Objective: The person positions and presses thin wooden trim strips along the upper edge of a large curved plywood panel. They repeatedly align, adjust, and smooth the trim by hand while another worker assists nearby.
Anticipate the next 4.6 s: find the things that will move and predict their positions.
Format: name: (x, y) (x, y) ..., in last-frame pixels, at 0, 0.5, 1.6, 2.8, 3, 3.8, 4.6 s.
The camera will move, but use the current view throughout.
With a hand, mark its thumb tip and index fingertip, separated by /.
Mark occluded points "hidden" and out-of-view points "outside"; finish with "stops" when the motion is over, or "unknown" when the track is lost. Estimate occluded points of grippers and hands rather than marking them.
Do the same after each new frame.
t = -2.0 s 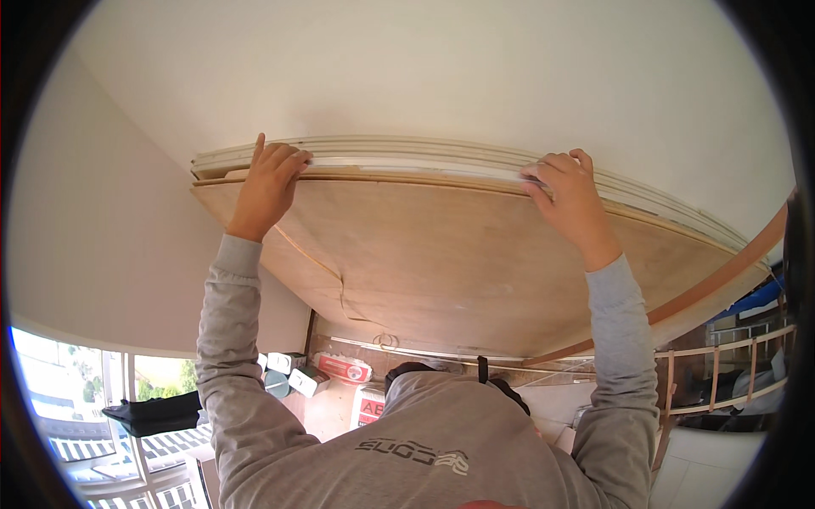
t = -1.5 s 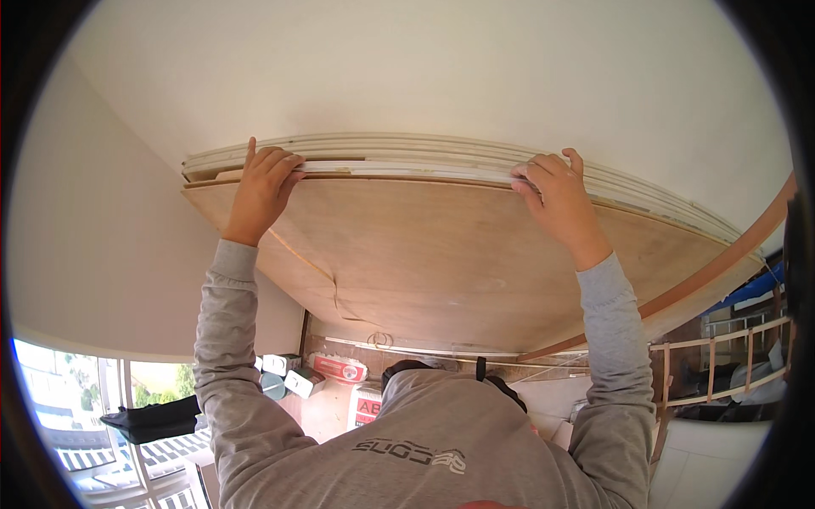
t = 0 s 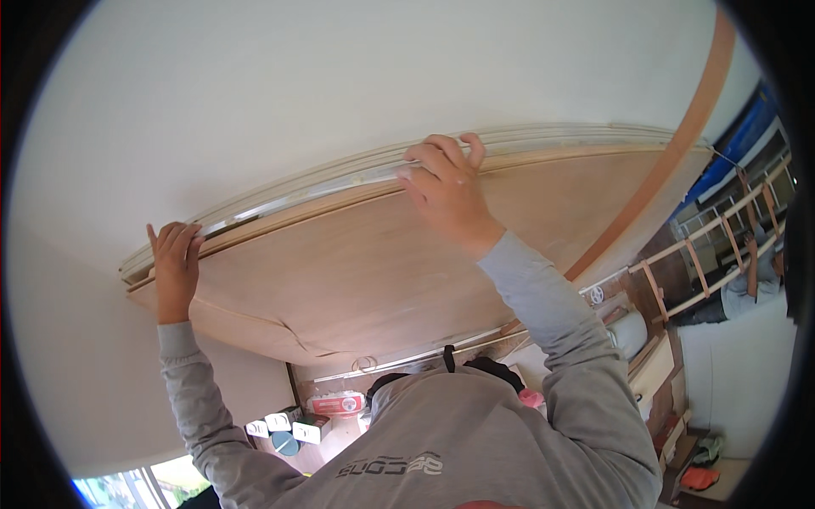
long thin pale trim strip: (388, 172) (398, 194) (408, 151) (358, 215) (356, 220) (361, 231) (378, 237)
right hand: (406, 178)/(410, 180) (416, 198)/(416, 202) (424, 203)/(415, 196) (327, 239)/(322, 228) (326, 239)/(324, 234) (331, 246)/(336, 244) (271, 242)/(264, 242)

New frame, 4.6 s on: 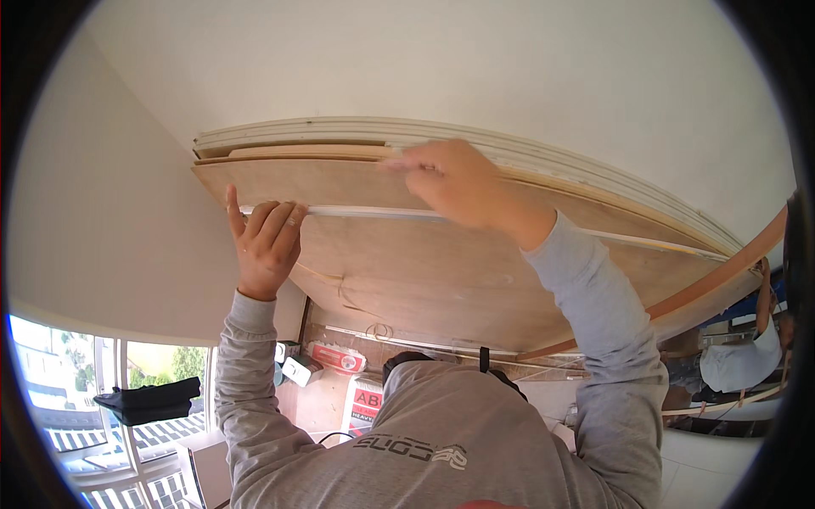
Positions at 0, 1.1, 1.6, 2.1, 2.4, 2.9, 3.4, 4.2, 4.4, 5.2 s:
long thin pale trim strip: (503, 220) (455, 220) (448, 221) (446, 225) (475, 227) (579, 235) (596, 218) (598, 190) (598, 183) (602, 181)
left hand: (293, 215)/(301, 207) (301, 220)/(299, 213) (284, 239)/(271, 220) (245, 214)/(239, 211) (279, 217)/(271, 209) (294, 215)/(301, 203) (273, 174)/(282, 165) (282, 132)/(289, 126) (277, 120)/(286, 113) (283, 113)/(290, 108)
right hand: (412, 176)/(396, 173) (465, 221)/(467, 221) (461, 224)/(464, 221) (464, 228)/(467, 224) (460, 227)/(462, 222) (449, 219)/(448, 215) (439, 206)/(445, 202) (556, 315)/(562, 308) (561, 328)/(564, 325) (574, 343)/(577, 344)

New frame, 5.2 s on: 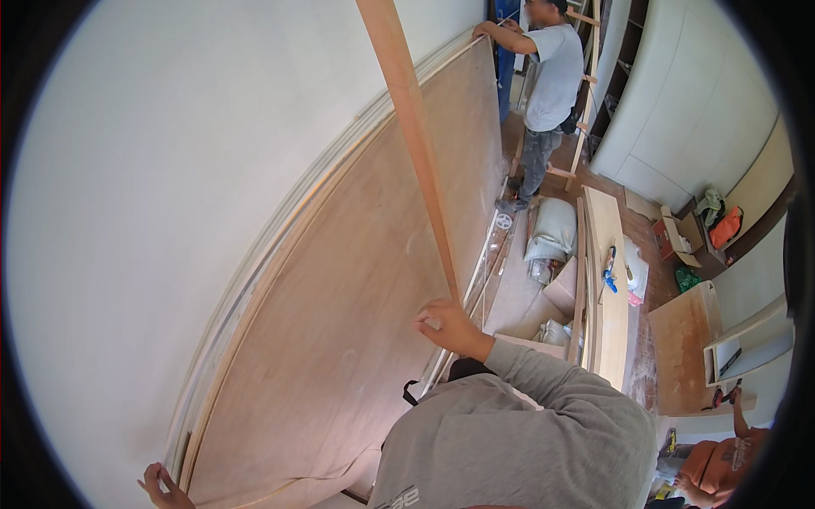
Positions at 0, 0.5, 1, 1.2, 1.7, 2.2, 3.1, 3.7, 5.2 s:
long thin pale trim strip: (290, 224) (288, 230) (280, 244) (280, 250) (283, 249) (287, 241) (277, 235) (276, 233) (280, 220)
right hand: (418, 326)/(421, 322) (430, 323)/(434, 320) (431, 324)/(435, 321) (432, 322)/(436, 320) (433, 317)/(437, 313) (436, 314)/(441, 310) (430, 314)/(435, 310) (434, 315)/(439, 312) (438, 315)/(443, 313)

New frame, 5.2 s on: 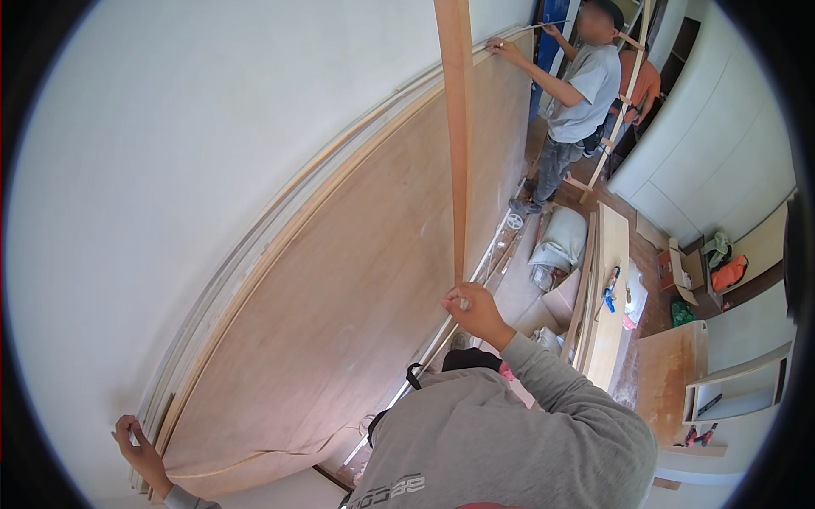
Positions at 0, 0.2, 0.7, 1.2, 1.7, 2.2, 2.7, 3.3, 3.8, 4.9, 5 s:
long thin pale trim strip: (297, 182) (299, 183) (297, 182) (301, 182) (308, 176) (328, 160) (294, 198) (274, 231) (260, 253) (303, 200) (305, 198)
left hand: (132, 427)/(131, 421) (133, 428)/(131, 422) (134, 425)/(132, 420) (141, 424)/(141, 419) (149, 414)/(147, 410) (163, 397)/(152, 373) (167, 392)/(152, 368) (171, 392)/(169, 387) (175, 399)/(171, 383) (164, 376)/(166, 382) (163, 375)/(165, 381)
right hand: (446, 304)/(451, 302) (445, 304)/(450, 302) (445, 304)/(450, 303) (442, 304)/(448, 303) (444, 307)/(449, 305) (443, 313)/(447, 311) (443, 309)/(447, 305) (406, 299)/(409, 295) (367, 300)/(367, 294) (275, 268)/(262, 261) (273, 266)/(263, 260)

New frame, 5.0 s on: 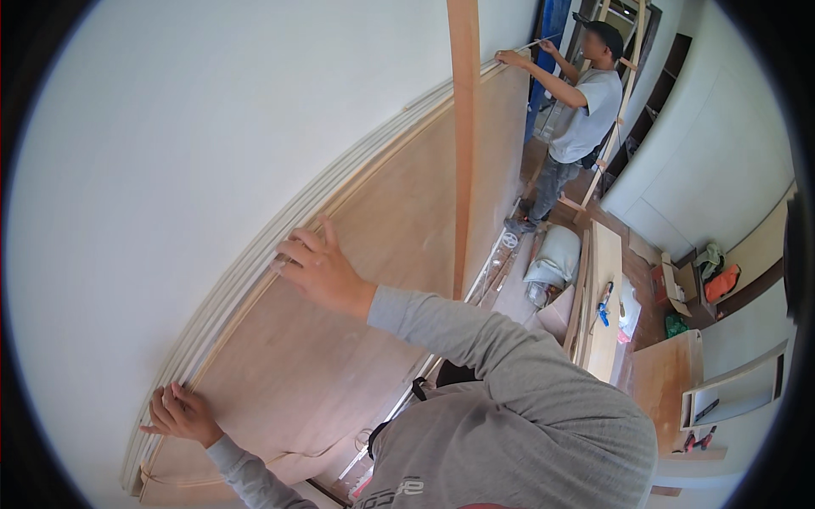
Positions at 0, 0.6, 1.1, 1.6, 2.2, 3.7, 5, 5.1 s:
long thin pale trim strip: (321, 210) (334, 172) (366, 154) (367, 144) (258, 225) (190, 288) (164, 303) (163, 302)
short thin pale trim strip: hidden hidden hidden hidden hidden hidden (244, 469) (282, 443)
left hand: (167, 384)/(168, 390) (159, 395)/(154, 399) (159, 392)/(147, 395) (134, 392)/(121, 391) (124, 387)/(111, 381) (111, 417)/(108, 411) (99, 421)/(99, 418) (100, 424)/(99, 419)
right hand: (288, 275)/(278, 269) (340, 325)/(328, 311) (475, 333)/(472, 325) (465, 328)/(467, 326) (433, 258)/(432, 251) (172, 413)/(170, 403) (275, 434)/(281, 437) (314, 410)/(319, 414)

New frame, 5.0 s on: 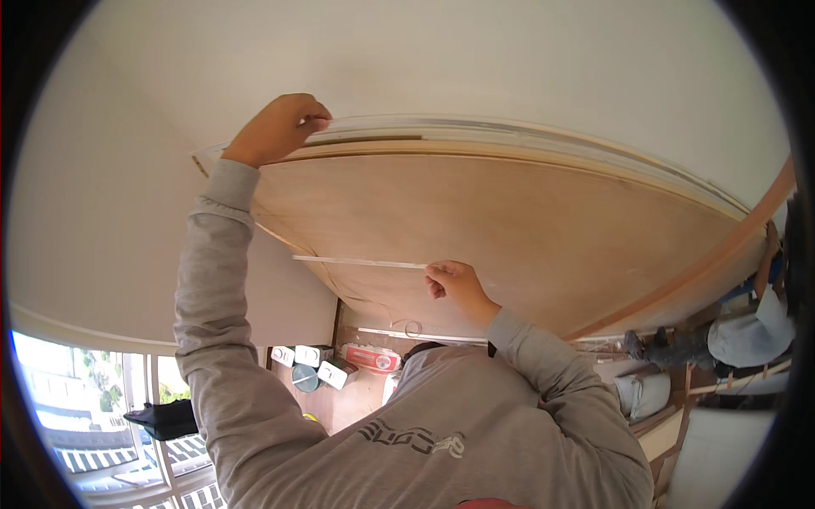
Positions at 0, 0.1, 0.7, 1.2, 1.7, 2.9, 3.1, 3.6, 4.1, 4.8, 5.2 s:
long thin pale trim strip: (490, 125) (487, 123) (546, 123) (607, 123) (599, 118) (564, 118) (537, 128) (529, 145) (489, 142) (563, 142) (562, 143)
short thin pale trim strip: (367, 262) (411, 277) (474, 394) (503, 447) (506, 450) (547, 395) hidden hidden hidden hidden hidden
left hand: (322, 122)/(323, 121) (321, 125)/(322, 122) (325, 125)/(326, 119) (326, 117)/(324, 109) (327, 117)/(325, 108) (318, 132)/(318, 125) (319, 137)/(320, 132) (327, 151)/(330, 147) (329, 150)/(330, 147) (319, 148)/(320, 142) (318, 150)/(320, 143)
right hand: (429, 269)/(427, 274) (467, 286)/(464, 291) (571, 416)/(567, 418) (497, 466)/(496, 465) (495, 462)/(494, 461) (514, 413)/(510, 411) (540, 411)/(535, 412) (600, 265)/(603, 265) (552, 192)/(556, 184) (558, 269)/(564, 263) (560, 298)/(565, 295)

